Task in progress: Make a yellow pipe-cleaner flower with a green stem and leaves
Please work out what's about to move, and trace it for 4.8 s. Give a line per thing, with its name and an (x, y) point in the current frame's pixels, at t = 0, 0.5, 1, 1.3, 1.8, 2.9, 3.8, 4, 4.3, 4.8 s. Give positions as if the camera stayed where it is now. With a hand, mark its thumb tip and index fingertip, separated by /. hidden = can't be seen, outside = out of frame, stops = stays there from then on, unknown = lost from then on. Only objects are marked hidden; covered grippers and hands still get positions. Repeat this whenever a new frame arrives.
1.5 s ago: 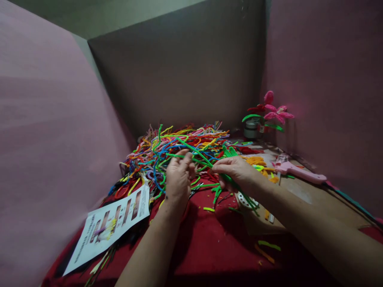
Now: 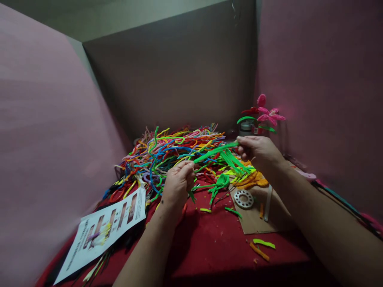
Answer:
green pipe-cleaner leaf: (211, 154) (214, 156) (226, 155) (234, 156) (208, 171) (206, 169) (207, 170) (208, 169) (208, 170) (207, 175)
left hand: (195, 163)/(194, 167) (209, 167)/(209, 173) (223, 180)/(223, 190) (225, 205)/(219, 211) (207, 168)/(205, 170) (205, 167)/(202, 174) (201, 168)/(201, 172) (203, 169)/(204, 167) (203, 169)/(206, 169) (208, 176)/(211, 178)
right hand: (237, 139)/(239, 145) (205, 168)/(207, 178) (223, 150)/(224, 155) (229, 147)/(231, 151) (206, 179)/(209, 181) (209, 176)/(208, 177) (211, 174)/(212, 180) (210, 174)/(213, 181) (210, 175)/(213, 181) (211, 181)/(210, 181)

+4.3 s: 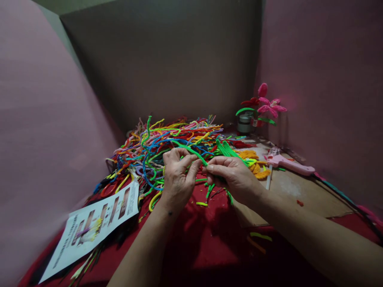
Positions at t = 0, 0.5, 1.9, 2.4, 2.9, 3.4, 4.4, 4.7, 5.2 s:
green pipe-cleaner leaf: (204, 163) (204, 168) (202, 184) (198, 176) (208, 175) (204, 177) (207, 171) (207, 176) (205, 186)
left hand: (199, 162)/(202, 162) (204, 169)/(207, 171) (201, 185)/(207, 187) (202, 182)/(195, 191) (204, 181)/(204, 182) (214, 179)/(198, 193) (201, 179)/(204, 184) (202, 176)/(200, 190) (191, 178)/(188, 187)
right hand: (206, 167)/(209, 175) (208, 174)/(207, 174) (206, 185)/(218, 184) (209, 184)/(206, 190) (218, 173)/(216, 180) (214, 191)/(209, 197) (214, 180)/(210, 187) (212, 186)/(211, 191) (217, 198)/(218, 212)

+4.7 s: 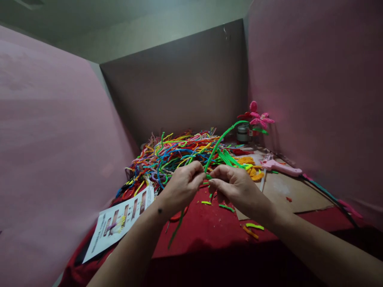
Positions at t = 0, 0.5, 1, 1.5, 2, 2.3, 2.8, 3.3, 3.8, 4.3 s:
green pipe-cleaner leaf: (207, 174) (206, 181) (207, 183) (207, 184) (213, 185) (214, 185) (214, 191) (217, 185) (219, 188) (219, 188)
left hand: (203, 175)/(202, 183) (196, 176)/(194, 183) (200, 179)/(199, 180) (203, 179)/(200, 183) (209, 174)/(205, 179) (205, 171)/(204, 176) (204, 171)/(203, 174) (206, 167)/(206, 170) (208, 168)/(207, 173) (208, 166)/(208, 169)
right hand: (210, 181)/(210, 184) (214, 188)/(215, 199) (225, 203)/(216, 204) (244, 192)/(225, 190) (211, 170)/(209, 175) (209, 175)/(207, 180) (205, 178)/(211, 182) (206, 171)/(207, 180) (207, 178)/(208, 184) (206, 176)/(206, 183)

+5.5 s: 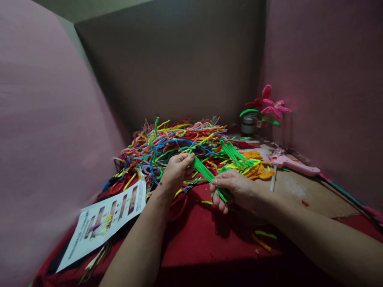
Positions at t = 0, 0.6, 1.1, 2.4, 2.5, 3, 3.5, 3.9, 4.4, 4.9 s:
green pipe-cleaner leaf: (211, 178) (211, 178) (211, 178) (210, 175) (211, 173) (208, 172) (206, 176) (205, 177) (208, 172) (207, 171)
left hand: (197, 155)/(196, 164) (203, 159)/(203, 162) (204, 157)/(200, 163) (210, 165)/(201, 170) (215, 169)/(210, 174) (210, 163)/(202, 172) (195, 155)/(191, 158) (194, 155)/(187, 161) (210, 164)/(198, 170) (207, 162)/(197, 167)

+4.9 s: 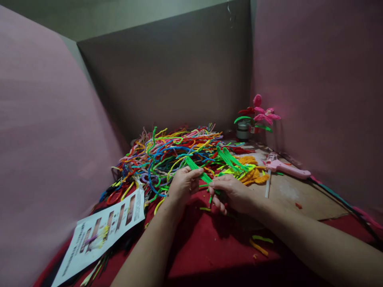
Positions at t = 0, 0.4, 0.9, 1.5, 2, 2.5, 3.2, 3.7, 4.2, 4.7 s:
green pipe-cleaner leaf: (204, 177) (204, 181) (206, 185) (216, 192) (209, 174) (208, 178) (208, 172) (213, 179) (217, 180) (212, 180)
left hand: (204, 169)/(194, 174) (191, 163)/(188, 168) (206, 178)/(211, 176) (210, 196)/(213, 205) (204, 179)/(207, 183) (205, 181)/(207, 188) (206, 174)/(209, 176) (210, 183)/(210, 192) (212, 180)/(214, 187) (209, 181)/(210, 188)
right hand: (209, 187)/(210, 195) (209, 189)/(212, 197) (213, 192)/(214, 199) (218, 200)/(222, 210) (219, 171)/(216, 169) (212, 181)/(213, 182) (209, 179)/(214, 181) (218, 178)/(217, 182) (220, 185)/(220, 184) (214, 184)/(218, 190)

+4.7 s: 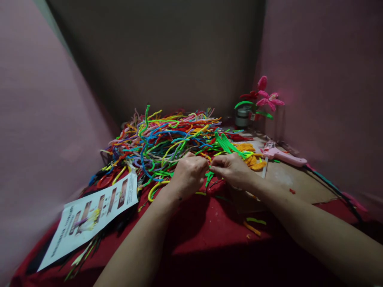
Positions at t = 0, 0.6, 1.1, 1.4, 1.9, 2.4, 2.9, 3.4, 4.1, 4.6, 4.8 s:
green pipe-cleaner leaf: (209, 166) (200, 148) (203, 149) (206, 152) (202, 163) (200, 167) (202, 168) (200, 165) (204, 163) (201, 165) (200, 166)
left hand: (206, 167)/(206, 174) (197, 148)/(194, 152) (212, 158)/(207, 166) (213, 159)/(212, 161) (202, 147)/(201, 151) (197, 150)/(187, 162) (198, 149)/(190, 160) (196, 147)/(189, 156) (211, 155)/(200, 163) (196, 146)/(189, 156) (195, 147)/(186, 158)
right hand: (210, 169)/(215, 175) (212, 158)/(213, 162) (208, 165)/(209, 171) (209, 169)/(212, 176) (206, 177)/(210, 184) (203, 177)/(207, 186) (204, 178)/(207, 186) (204, 178)/(208, 185) (207, 171)/(211, 180) (206, 176)/(208, 183) (205, 178)/(208, 185)

